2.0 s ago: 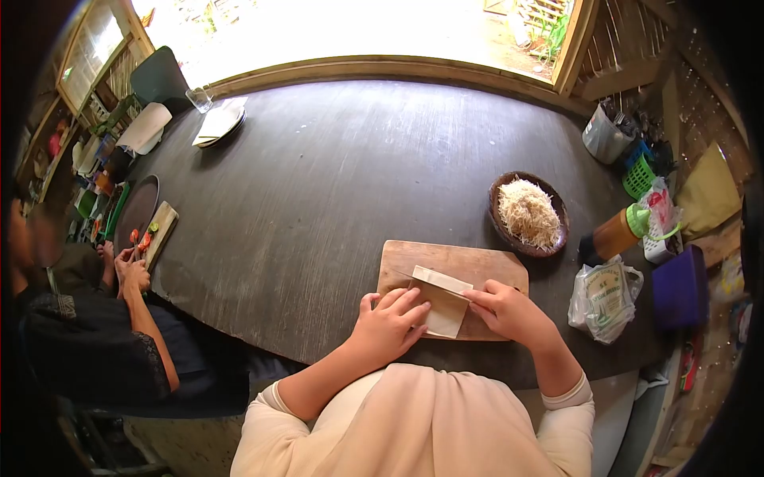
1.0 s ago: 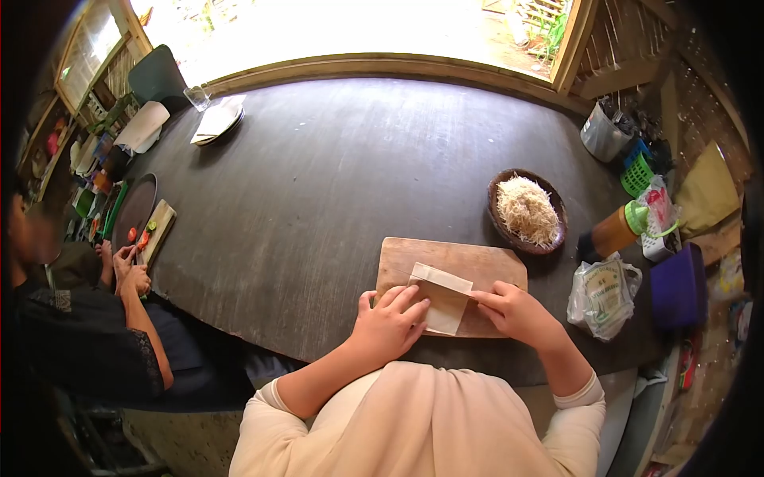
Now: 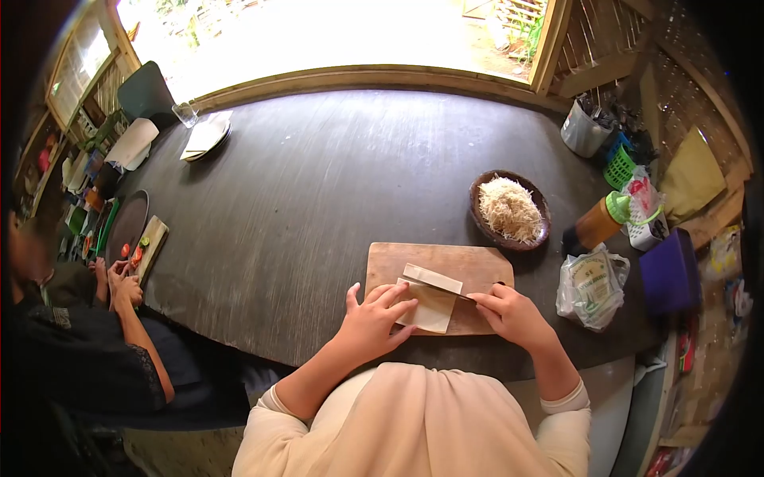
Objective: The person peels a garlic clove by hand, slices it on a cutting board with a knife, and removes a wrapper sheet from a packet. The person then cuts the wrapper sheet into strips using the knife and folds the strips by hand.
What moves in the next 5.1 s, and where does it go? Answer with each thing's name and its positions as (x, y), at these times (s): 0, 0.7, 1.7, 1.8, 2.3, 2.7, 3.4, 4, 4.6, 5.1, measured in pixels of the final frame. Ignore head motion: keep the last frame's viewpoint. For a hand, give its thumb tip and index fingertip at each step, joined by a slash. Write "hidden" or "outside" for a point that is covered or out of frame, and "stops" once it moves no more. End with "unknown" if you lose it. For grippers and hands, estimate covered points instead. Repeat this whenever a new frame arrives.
green-handled kitchen knife: (458, 295) (434, 294) stops
left hand: (412, 326)/(412, 301) (409, 326)/(412, 306) (423, 335)/(426, 300) (423, 336)/(425, 300) (423, 337)/(427, 301) (423, 338)/(427, 301) (428, 348)/(436, 311) unknown
right hand: (482, 307)/(473, 296) (459, 313)/(445, 292) (459, 313)/(442, 293) (458, 314)/(442, 292) (458, 314)/(441, 292) (456, 313)/(440, 293) (458, 314)/(439, 294) (456, 311)/(438, 292) stops

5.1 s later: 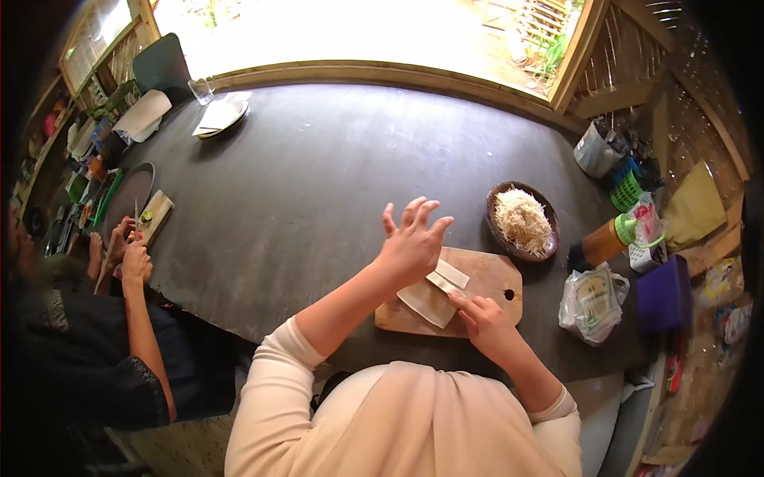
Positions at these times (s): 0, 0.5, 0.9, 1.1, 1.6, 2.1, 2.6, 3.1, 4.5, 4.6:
green-handled kitchen knife: (446, 292) (445, 290) (444, 288) (444, 289) (445, 290) (444, 292) (446, 288) (444, 290) (431, 301) (431, 302)
left hand: (439, 237)/(449, 217) (437, 240)/(449, 222) (435, 239)/(449, 221) (436, 239)/(450, 221) (437, 238)/(452, 220) (435, 240)/(450, 223) (446, 320)/(458, 290) (438, 339)/(447, 304) (417, 337)/(420, 308) (416, 337)/(418, 310)
right hand: (464, 313)/(450, 293) (467, 310)/(452, 289) (469, 308)/(454, 288) (469, 311)/(452, 290) (470, 314)/(453, 290) (468, 315)/(451, 292) (467, 311)/(455, 289) (466, 311)/(453, 290) (452, 321)/(439, 300) (451, 322)/(439, 300)

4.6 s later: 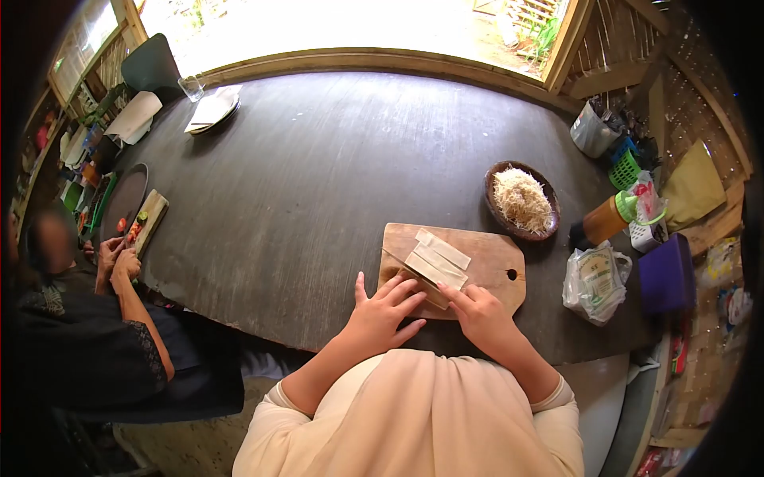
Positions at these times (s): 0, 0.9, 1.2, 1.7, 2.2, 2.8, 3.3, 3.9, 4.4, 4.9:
left hand: (419, 321)/(419, 293) (422, 331)/(435, 303) (423, 334)/(440, 305) (422, 334)/(434, 306) (422, 335)/(434, 307) (421, 334)/(437, 304) (421, 335)/(438, 305) (421, 335)/(438, 305) (440, 247)/(436, 228) (447, 219)/(443, 206)

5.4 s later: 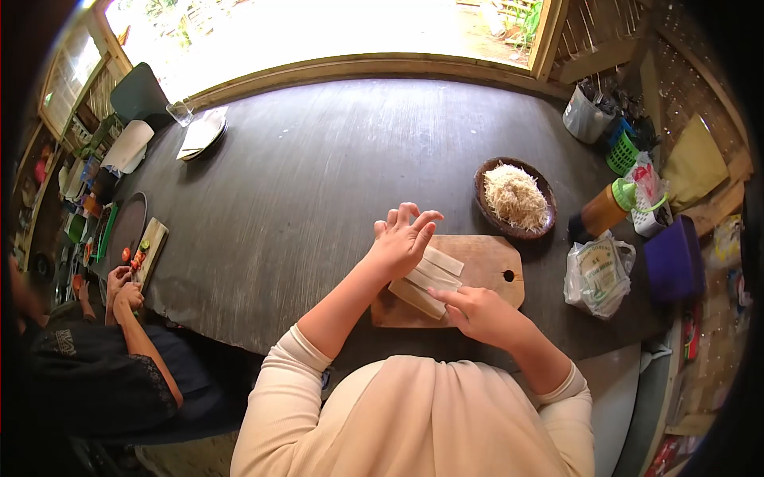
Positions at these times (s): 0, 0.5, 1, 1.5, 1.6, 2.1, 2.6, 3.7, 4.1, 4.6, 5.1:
green-handled kitchen knife: (425, 290) (426, 292) (426, 292) (426, 292) (425, 292) (426, 296) (425, 297) (427, 295) (425, 295) (440, 302) (458, 315)
left hand: (432, 224)/(436, 215) (435, 227)/(437, 216) (433, 229)/(433, 224) (432, 230)/(432, 223) (432, 230)/(432, 223) (427, 233)/(429, 226) (429, 234)/(429, 229) (428, 335)/(432, 324) (427, 335)/(433, 318) stops
right hand: (451, 306)/(431, 290) (451, 308)/(432, 292) (453, 309)/(432, 293) (454, 308)/(432, 291) (453, 309)/(432, 292) (451, 312)/(430, 296) (450, 311)/(430, 295) (451, 311)/(433, 293) (451, 310)/(434, 292) (466, 318)/(449, 302) (484, 331)/(469, 313)

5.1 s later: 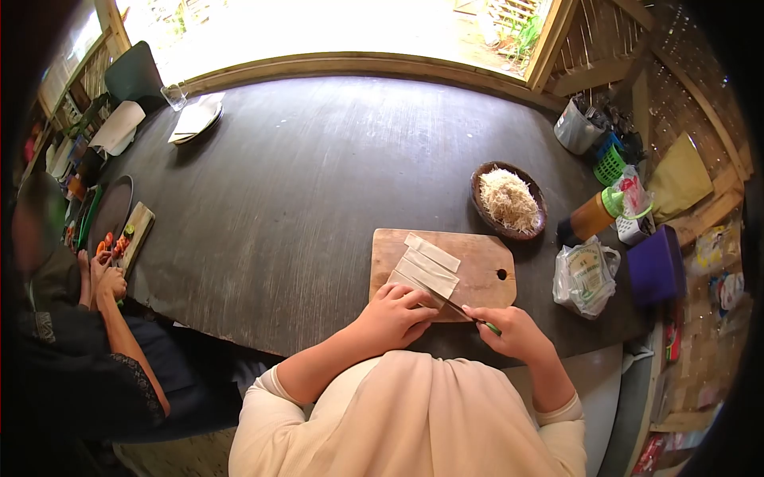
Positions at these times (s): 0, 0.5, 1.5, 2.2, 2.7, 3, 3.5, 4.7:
green-handled kitchen knife: (457, 309) (502, 262) (507, 253) stops
left hand: (426, 323)/(435, 311) (425, 316)/(437, 304) (424, 311)/(433, 298) (420, 301)/(421, 276) (419, 286)/(423, 242) (420, 290)/(421, 247) (412, 288)/(418, 261) (408, 282)/(405, 279)
right hand: (481, 325)/(468, 307) (494, 269)/(492, 245) (502, 257)/(512, 232) (431, 300)/(437, 242) (434, 302)/(434, 244) (438, 287)/(432, 248) (436, 282)/(434, 267) (436, 272)/(441, 268)

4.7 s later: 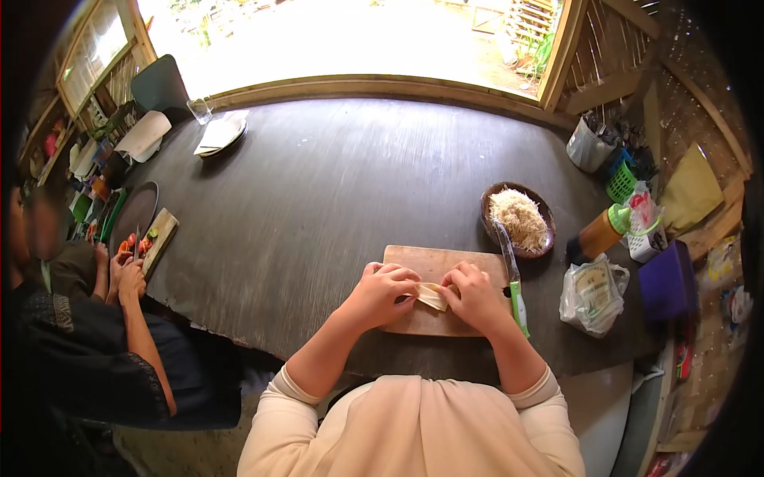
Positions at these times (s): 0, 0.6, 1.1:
folded pale wrapper sheet: (426, 295) (422, 274) (417, 260)
single thin wrapper strip: hidden (451, 266) (445, 289)
left hand: (415, 296)/(412, 293) (409, 279)/(409, 276) (406, 263)/(406, 260)
right hand: (442, 287)/(447, 283) (469, 264)/(470, 261) (454, 282)/(452, 277)

